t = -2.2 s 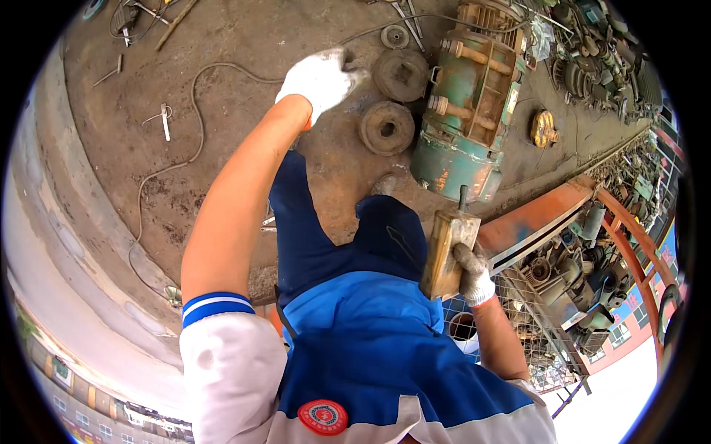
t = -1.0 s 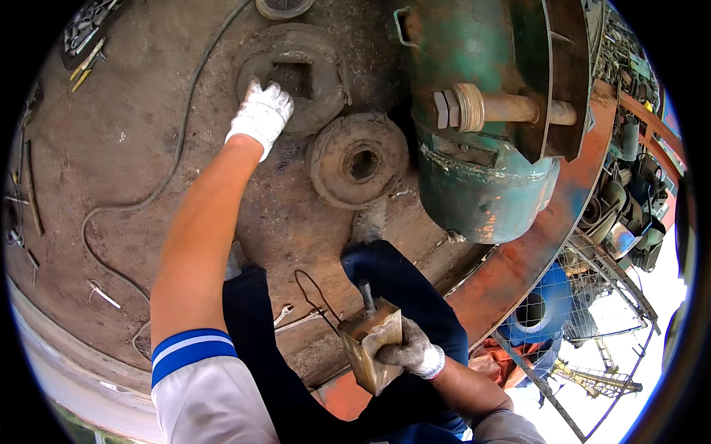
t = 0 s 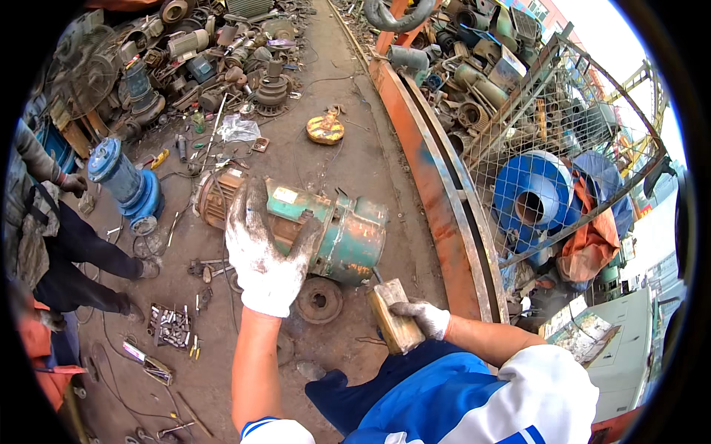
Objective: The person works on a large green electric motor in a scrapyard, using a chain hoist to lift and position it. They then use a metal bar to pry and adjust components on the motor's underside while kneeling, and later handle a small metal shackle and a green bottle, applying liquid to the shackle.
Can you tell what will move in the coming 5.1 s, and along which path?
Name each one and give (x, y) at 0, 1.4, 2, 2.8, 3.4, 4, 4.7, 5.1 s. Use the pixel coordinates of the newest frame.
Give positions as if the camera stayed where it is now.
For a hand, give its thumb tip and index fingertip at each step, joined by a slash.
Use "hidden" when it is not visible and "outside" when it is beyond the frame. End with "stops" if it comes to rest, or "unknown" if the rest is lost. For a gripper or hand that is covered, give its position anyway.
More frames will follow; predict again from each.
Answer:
yellow crane remote control: (394, 316) (449, 131) (443, 145) hidden hidden hidden hidden hidden
steel wire rope: hidden (318, 189) (318, 189) (318, 189) (318, 175) (308, 167) (301, 156) (314, 132)
left hand: (308, 225)/(258, 182) (376, 195)/(368, 203) (368, 163)/(363, 174) (320, 186)/(319, 195) (294, 205)/(294, 216) (306, 218)/(309, 221) (305, 213)/(309, 223) (331, 189)/(327, 192)
right hand: (393, 309)/(383, 309) (452, 143)/(451, 148) (452, 150)/(449, 157) (326, 135)/(321, 136) (325, 158)/(325, 159) (317, 157)/(318, 157) (314, 156)/(315, 158) (325, 135)/(324, 138)

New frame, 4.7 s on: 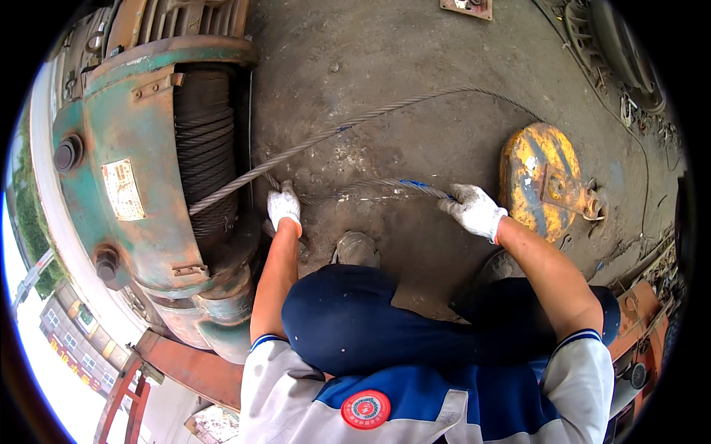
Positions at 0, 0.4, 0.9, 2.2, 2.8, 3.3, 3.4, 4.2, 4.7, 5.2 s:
steel wire rope: (383, 183) outside stops
left hand: (287, 179)/(276, 190) (291, 275)/(293, 260) (380, 427)/(358, 392) unknown
right hand: (442, 203)/(445, 201) (494, 281)/(487, 264) outside unknown

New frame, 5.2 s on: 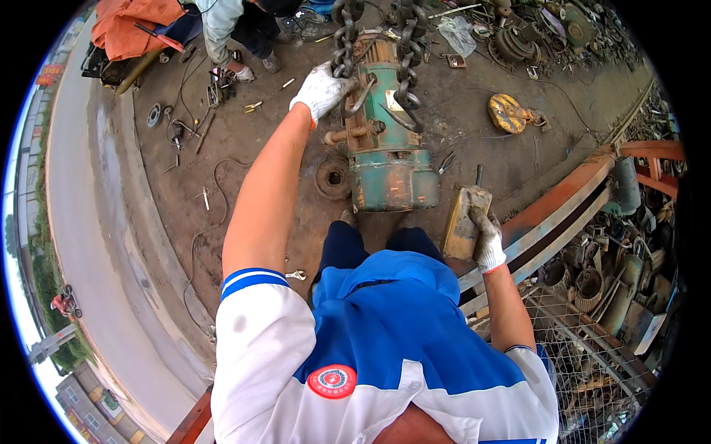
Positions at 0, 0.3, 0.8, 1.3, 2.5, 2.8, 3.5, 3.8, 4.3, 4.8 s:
yellow crane remote control: (467, 222) (433, 245) (379, 272) (371, 282) (381, 296) (366, 289) (353, 274) (351, 265) (352, 259) (338, 248)
lifting chain sling with hooks: (347, 53) (322, 47) (285, 34) (286, 34) (340, 69) (325, 70) (330, 83) (314, 78) (335, 81) (338, 106)
left hand: (355, 81)/(346, 78) (330, 79)/(326, 74) (297, 86)/(298, 90) (305, 99)/(306, 104) (358, 126)/(357, 130) (347, 131)/(350, 133) (350, 121)/(353, 120) (331, 127)/(334, 123) (351, 95)/(356, 100) (370, 136)/(370, 138)
right hand: (474, 213)/(471, 199) (443, 239)/(445, 226) (389, 267)/(397, 255) (382, 278)/(389, 267) (392, 295)/(393, 290) (376, 286)/(379, 282) (363, 273)/(367, 271) (360, 263)/(364, 259) (359, 258)/(363, 253) (345, 250)/(348, 245)

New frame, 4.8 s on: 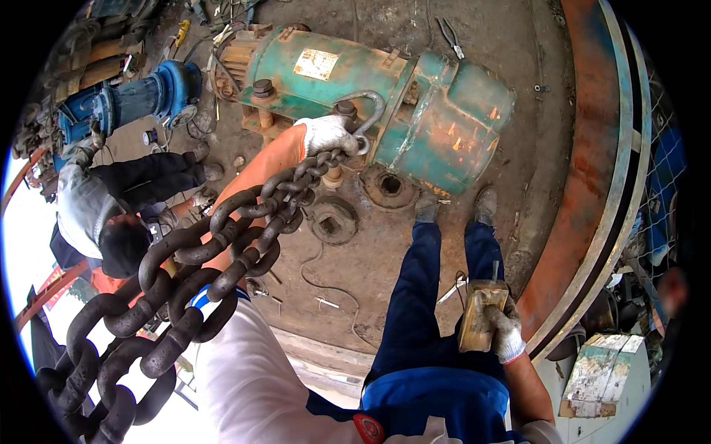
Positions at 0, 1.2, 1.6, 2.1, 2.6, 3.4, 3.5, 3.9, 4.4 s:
yellow crane remote control: (482, 315) (489, 312) (482, 304) (476, 300) (501, 309) (552, 379) (552, 386) (513, 407) (488, 430)
lifting chain sling with hooks: (261, 211) (191, 179) (183, 168) (201, 177) (234, 200) (78, 283) (64, 280) (56, 234) (66, 223)
left hand: (359, 144)/(364, 143) (242, 130)/(244, 119) (243, 118)/(251, 118) (253, 124)/(259, 128) (272, 171)/(266, 157) (90, 255)/(44, 247) (45, 247)/(24, 241) (38, 216)/(28, 214) (26, 204)/(20, 204)
right hand: (492, 313)/(491, 292) (501, 309)/(497, 285) (493, 301)/(489, 280) (483, 298)/(480, 276) (512, 297)/(506, 279) (577, 366)/(569, 347) (577, 374)/(571, 355) (543, 406)/(539, 379) (518, 436)/(519, 407)

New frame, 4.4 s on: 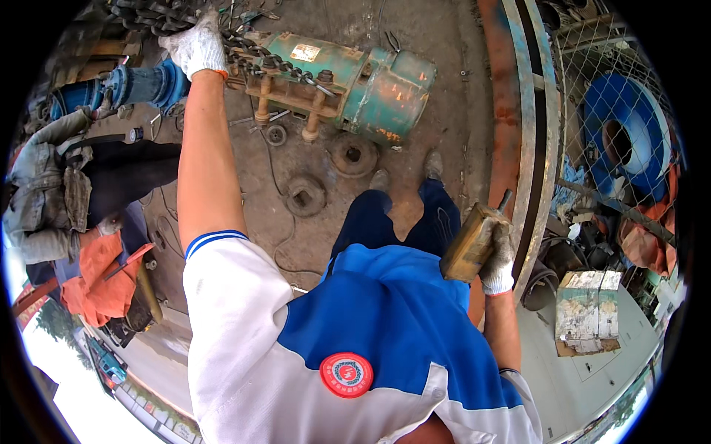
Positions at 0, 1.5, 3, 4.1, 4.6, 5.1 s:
yellow crane remote control: (474, 242) (515, 288) (499, 237) (398, 219) (508, 213) (529, 231)
large green electric hoist motor: (333, 83) (333, 83) (333, 83) (297, 88) (344, 60) (300, 74)
lifting chain sling with hooks: (200, 33) outside outside hidden hidden hidden
right hand: (502, 226)/(488, 212) (546, 288)/(537, 271) (519, 243)/(510, 221) (404, 213)/(397, 205) (513, 215)/(513, 210) (539, 235)/(542, 243)

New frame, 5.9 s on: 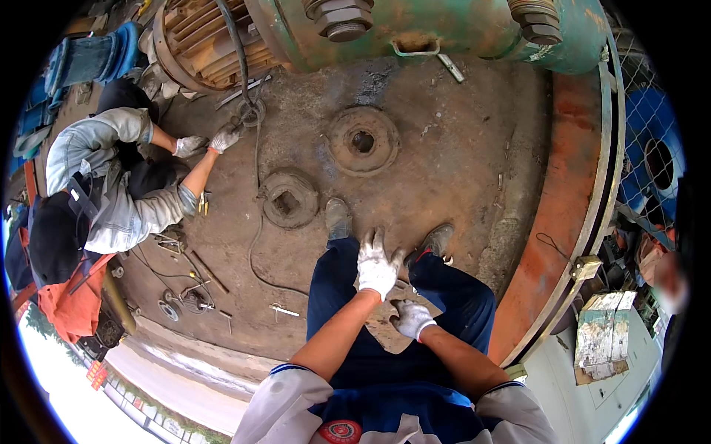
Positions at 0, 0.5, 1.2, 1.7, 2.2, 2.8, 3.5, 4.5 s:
steel wire rope: hidden (261, 174) (261, 174) (261, 174) (261, 174) (253, 149) (245, 166) (267, 180)
black power cable: (256, 139) (256, 139) (256, 139) (242, 170) (257, 147) (218, 176) (189, 212) (247, 163)
left hand: (400, 252)/(379, 230) (292, 153)/(282, 132) (260, 194)/(241, 186) (267, 157)/(256, 153) (278, 140)/(267, 134) (226, 172)/(231, 178) (191, 213)/(185, 214) (267, 212)/(255, 201)
right hand: (392, 318)/(395, 303) (376, 146)/(374, 136) (321, 149)/(322, 136) (307, 165)/(307, 151) (293, 163)/(294, 151) (251, 157)/(248, 153) (252, 162)/(250, 160) (278, 159)/(275, 157)

